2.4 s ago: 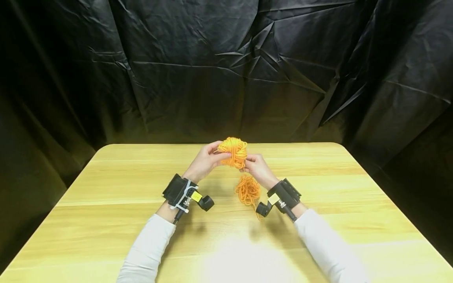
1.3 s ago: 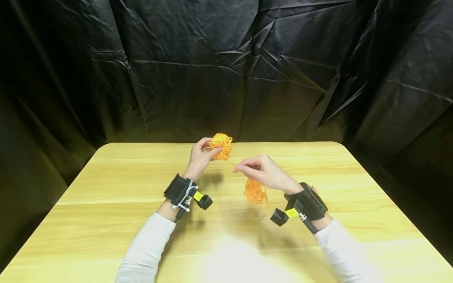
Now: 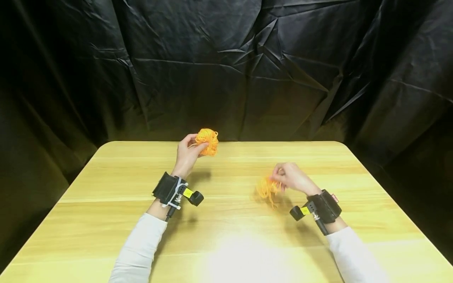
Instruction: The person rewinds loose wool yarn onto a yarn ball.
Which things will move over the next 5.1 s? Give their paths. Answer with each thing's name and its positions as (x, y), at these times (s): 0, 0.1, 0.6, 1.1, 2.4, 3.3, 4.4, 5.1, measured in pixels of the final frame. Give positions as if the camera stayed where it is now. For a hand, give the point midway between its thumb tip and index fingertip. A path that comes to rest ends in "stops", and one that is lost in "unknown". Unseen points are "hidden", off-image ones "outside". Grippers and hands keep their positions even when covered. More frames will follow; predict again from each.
orange yarn ball: (207, 142) (204, 142) (189, 141) (213, 140) (232, 155) (239, 156) (205, 122) (228, 134)
loose orange yarn tangle: (268, 189) (270, 178) (281, 166) (277, 192) (251, 179) (250, 186) (280, 193) (280, 193)
left hand: (200, 140) (198, 140) (183, 139) (206, 139) (226, 153) (234, 156) (198, 120) (220, 132)
right hand: (267, 180) (271, 171) (327, 143) (264, 169) (240, 137) (239, 147) (249, 186) (222, 164)

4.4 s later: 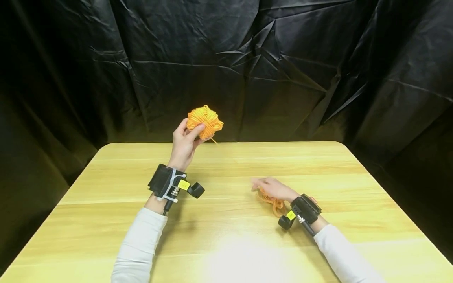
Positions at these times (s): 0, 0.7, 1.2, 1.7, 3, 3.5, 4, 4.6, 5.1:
orange yarn ball: (204, 123) (226, 134) (224, 145) (233, 157) (219, 140) (221, 149) (238, 164) (224, 140) (225, 146)
loose orange yarn tangle: (273, 200) (273, 200) (266, 191) (242, 190) (253, 187) (253, 176) (251, 197) stops
left hand: (197, 121) (219, 133) (220, 140) (229, 152) (213, 135) (217, 145) (233, 161) (217, 138) (222, 141)
right hand: (248, 187) (221, 164) (228, 157) (239, 128) (231, 163) (245, 139) (238, 136) (223, 163) (231, 153)

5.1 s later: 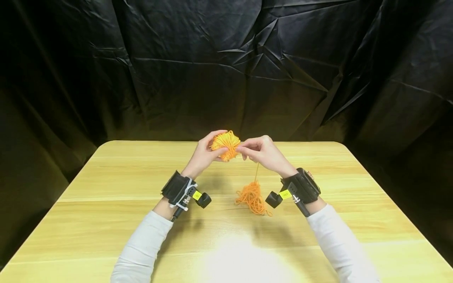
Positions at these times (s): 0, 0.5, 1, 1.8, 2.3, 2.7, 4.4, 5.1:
orange yarn ball: (226, 145) (235, 158) (241, 165) (237, 155) (235, 158) (233, 151) (243, 170) (227, 168)
loose orange yarn tangle: (252, 197) (252, 197) (252, 197) (253, 196) (262, 172) (254, 182) (258, 188) (265, 167)
left hand: (223, 141) (232, 153) (234, 161) (227, 154) (225, 155) (227, 145) (234, 164) (222, 163)
right hand: (232, 153) (230, 147) (233, 146) (243, 156) (241, 147) (238, 147) (239, 166) (243, 151)

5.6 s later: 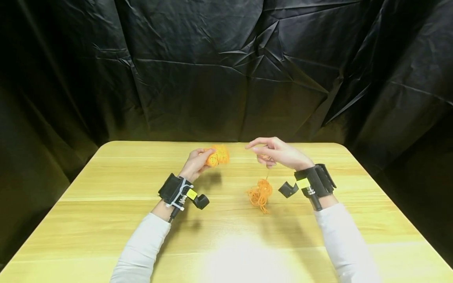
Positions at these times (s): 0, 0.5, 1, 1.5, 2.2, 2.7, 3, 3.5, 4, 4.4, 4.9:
orange yarn ball: (217, 156) (223, 147) (236, 169) (234, 172) (227, 149) (230, 146) (235, 158) (238, 166) (233, 168) (214, 159) (228, 154)
loose orange yarn tangle: (260, 194) (261, 203) (261, 203) (254, 195) (246, 190) (244, 199) (250, 194) (253, 174) (255, 169) (274, 169) (253, 209)
left hand: (208, 152) (215, 141) (230, 162) (229, 167) (217, 145) (222, 140) (227, 152) (231, 163) (229, 164) (208, 153) (221, 149)
right hand: (245, 152) (233, 185) (234, 171) (234, 158) (228, 170) (232, 180) (239, 170) (235, 153) (230, 152) (258, 156) (232, 165)

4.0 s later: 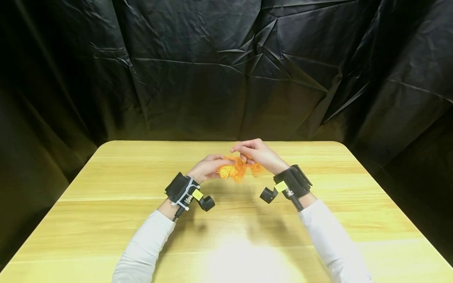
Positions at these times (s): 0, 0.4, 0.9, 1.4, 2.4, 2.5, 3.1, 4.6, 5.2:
orange yarn ball: (232, 167) (213, 158) (227, 153) (227, 150) (238, 171) (236, 170) (224, 156) (237, 170) (228, 164)
loose orange yarn tangle: (255, 167) (274, 167) (253, 208) (253, 208) (254, 187) (253, 184) (255, 172) (251, 180) (259, 160)
left hand: (228, 163) (207, 153) (220, 148) (220, 145) (231, 167) (230, 167) (216, 150) (231, 166) (223, 159)
right hand: (229, 151) (257, 155) (231, 164) (226, 173) (234, 155) (233, 153) (241, 147) (237, 156) (241, 145)

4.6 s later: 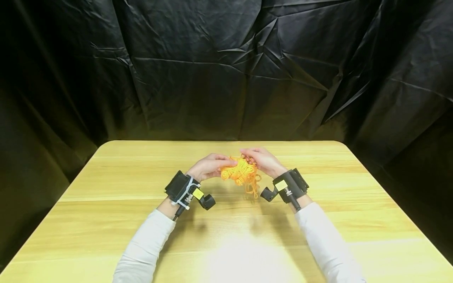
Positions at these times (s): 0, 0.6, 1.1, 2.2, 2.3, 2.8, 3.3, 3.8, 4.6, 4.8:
orange yarn ball: (237, 170) (229, 164) (220, 150) (235, 165) (236, 166) (226, 167) (208, 156) (230, 157) (230, 151) (233, 157)
loose orange yarn tangle: (251, 180) (260, 159) (264, 176) (251, 181) (253, 179) (263, 162) (290, 153) (264, 200) (264, 200) (260, 197)
left hand: (231, 166) (223, 159) (211, 144) (232, 159) (232, 161) (225, 162) (202, 149) (225, 151) (222, 146) (226, 152)
right hand: (237, 156) (242, 145) (237, 162) (235, 165) (235, 162) (242, 147) (273, 139) (238, 160) (227, 175) (231, 173)

